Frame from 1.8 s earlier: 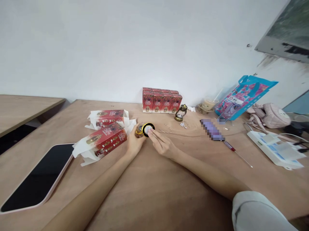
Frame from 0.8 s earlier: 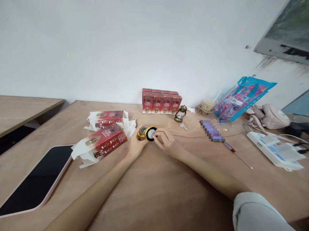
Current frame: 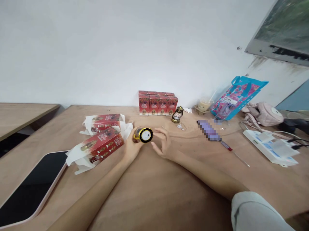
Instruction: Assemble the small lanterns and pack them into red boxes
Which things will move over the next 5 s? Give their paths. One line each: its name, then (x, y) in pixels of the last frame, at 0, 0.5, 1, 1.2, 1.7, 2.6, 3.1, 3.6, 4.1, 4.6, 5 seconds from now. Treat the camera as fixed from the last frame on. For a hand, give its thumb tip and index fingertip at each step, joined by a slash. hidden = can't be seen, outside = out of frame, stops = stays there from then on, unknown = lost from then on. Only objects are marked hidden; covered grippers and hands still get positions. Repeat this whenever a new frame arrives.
gold mini lantern: (142, 135) (145, 136) (143, 134) (142, 132) (138, 129) (140, 132) (142, 134) stops
thin wire lantern handle: hidden hidden hidden hidden hidden (155, 139) (156, 131) stops
left hand: (147, 139)/(142, 127) (148, 144)/(143, 124) (145, 137)/(137, 130) (146, 137)/(141, 129) (137, 130)/(132, 130) (139, 132)/(133, 132) (139, 131)/(135, 133) stops
right hand: (153, 143)/(152, 133) (149, 145)/(148, 131) (162, 139)/(154, 130) (165, 136)/(164, 132) (162, 137)/(162, 138) (159, 141)/(159, 144) (159, 126)/(157, 129) (158, 126)/(158, 129) (158, 126)/(157, 129) (159, 127)/(157, 129) (157, 128)/(156, 131)

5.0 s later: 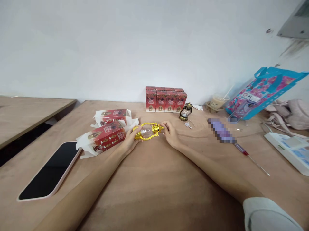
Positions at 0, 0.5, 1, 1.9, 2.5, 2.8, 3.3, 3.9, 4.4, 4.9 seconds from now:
gold mini lantern: (147, 131) (148, 131) (147, 130) (154, 123) (165, 120) stops
red lantern box: (106, 136) (106, 136) (106, 136) (106, 136) (102, 138) (118, 137) (146, 132) (139, 140) (136, 138) (134, 140)
left hand: (143, 127)/(142, 129) (143, 128)/(142, 129) (143, 129)/(140, 128) (146, 130)/(144, 125) (133, 136)/(126, 122) (125, 141)/(127, 132) (126, 141)/(104, 124) (130, 146)/(135, 135) (137, 152)/(137, 133) (139, 154)/(140, 138)
right hand: (162, 125)/(161, 128) (162, 125)/(161, 129) (163, 125)/(161, 127) (153, 123)/(160, 115) (163, 129)/(169, 116) (150, 149)/(148, 137) (149, 145)/(157, 129) (147, 157)/(146, 138) (150, 149)/(145, 137) (154, 148)/(143, 147)

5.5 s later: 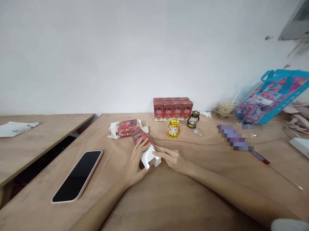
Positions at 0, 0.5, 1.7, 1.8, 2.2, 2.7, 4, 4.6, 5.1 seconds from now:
red lantern box: (146, 146) (147, 141) (143, 143) (142, 144) (142, 148) (140, 151) (143, 151) (153, 144) (150, 151)
left hand: (150, 161)/(151, 145) (152, 165)/(154, 154) (145, 157)/(149, 156) (146, 158)/(151, 155) (147, 159)/(148, 157) (148, 162)/(149, 161) (147, 160)/(153, 151) (151, 163)/(143, 140) (151, 160)/(143, 144)
right hand: (165, 155)/(153, 153) (166, 153)/(157, 146) (161, 151)/(162, 145) (161, 151)/(162, 145) (165, 153)/(158, 153) (157, 166)/(154, 159) (155, 161)/(158, 154) (158, 161)/(153, 159) (159, 161)/(153, 147)

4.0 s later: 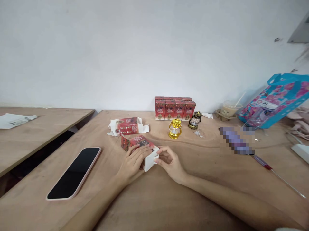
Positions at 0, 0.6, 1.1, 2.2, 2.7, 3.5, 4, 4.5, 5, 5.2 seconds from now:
gold mini lantern: (175, 129) (175, 129) (175, 129) (178, 128) (160, 130) (156, 141) (160, 145) (159, 148) (160, 156) (162, 151)
red lantern box: (142, 150) (153, 144) (151, 151) (157, 148) (156, 154) (156, 152) (159, 154) (158, 157) (159, 162) (161, 159)
left hand: (147, 160)/(153, 151) (151, 163)/(144, 139) (151, 160)/(143, 143) (155, 159)/(143, 142) (156, 162)/(144, 144) (155, 161)/(142, 143) (154, 162)/(150, 144) (154, 165)/(151, 148) (156, 171)/(154, 151) (158, 170)/(153, 137)
right hand: (155, 161)/(158, 154) (157, 162)/(152, 159) (159, 161)/(153, 147) (176, 127)/(182, 115) (161, 131)/(163, 108) (155, 146)/(154, 141) (158, 150)/(158, 147) (168, 135)/(166, 120) (164, 148)/(153, 134) (164, 145)/(155, 133)

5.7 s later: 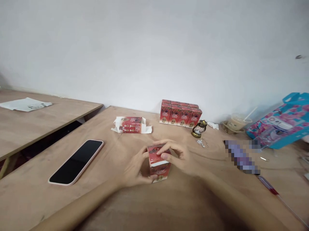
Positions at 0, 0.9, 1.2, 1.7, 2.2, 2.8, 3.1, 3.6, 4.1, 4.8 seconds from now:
red lantern box: (158, 163) (155, 164) (157, 164) (156, 163) (149, 109) (156, 109) stops
dark bronze mini lantern: (199, 128) (199, 128) (199, 128) (199, 128) (199, 128) (199, 128) (199, 128) (182, 138) (159, 172) (138, 132)
white battery cover: (199, 142) (199, 142) (199, 142) (199, 142) (199, 142) (199, 142) (199, 142) (199, 142) (199, 142) (182, 151)
right hand: (163, 157)/(157, 155) (161, 166)/(155, 155) (159, 159)/(155, 155) (160, 168)/(152, 153) (151, 109)/(146, 102) (154, 107)/(154, 102) (190, 121)/(198, 112) (191, 133)/(189, 134) (164, 156)/(160, 166) (178, 153)/(177, 143)

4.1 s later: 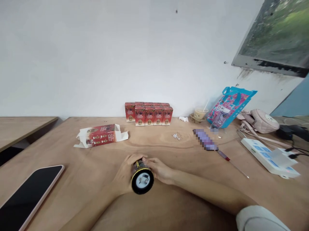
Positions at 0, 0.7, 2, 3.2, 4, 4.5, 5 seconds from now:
dark bronze mini lantern: (142, 177) (112, 142) (126, 149) (129, 151) stops
white battery cover: (175, 136) (161, 149) (138, 166) stops
left hand: (143, 176)/(143, 158) (126, 145)/(113, 138) (133, 157)/(124, 144) (132, 161)/(128, 139) (134, 160)/(128, 139) (131, 161)/(129, 140) (130, 162)/(129, 141)
right hand: (143, 159)/(142, 171) (158, 152)/(156, 142) (142, 157)/(143, 157) (138, 149)/(134, 154) (143, 163)/(142, 162) (142, 151)/(137, 151) (137, 153)/(133, 156)

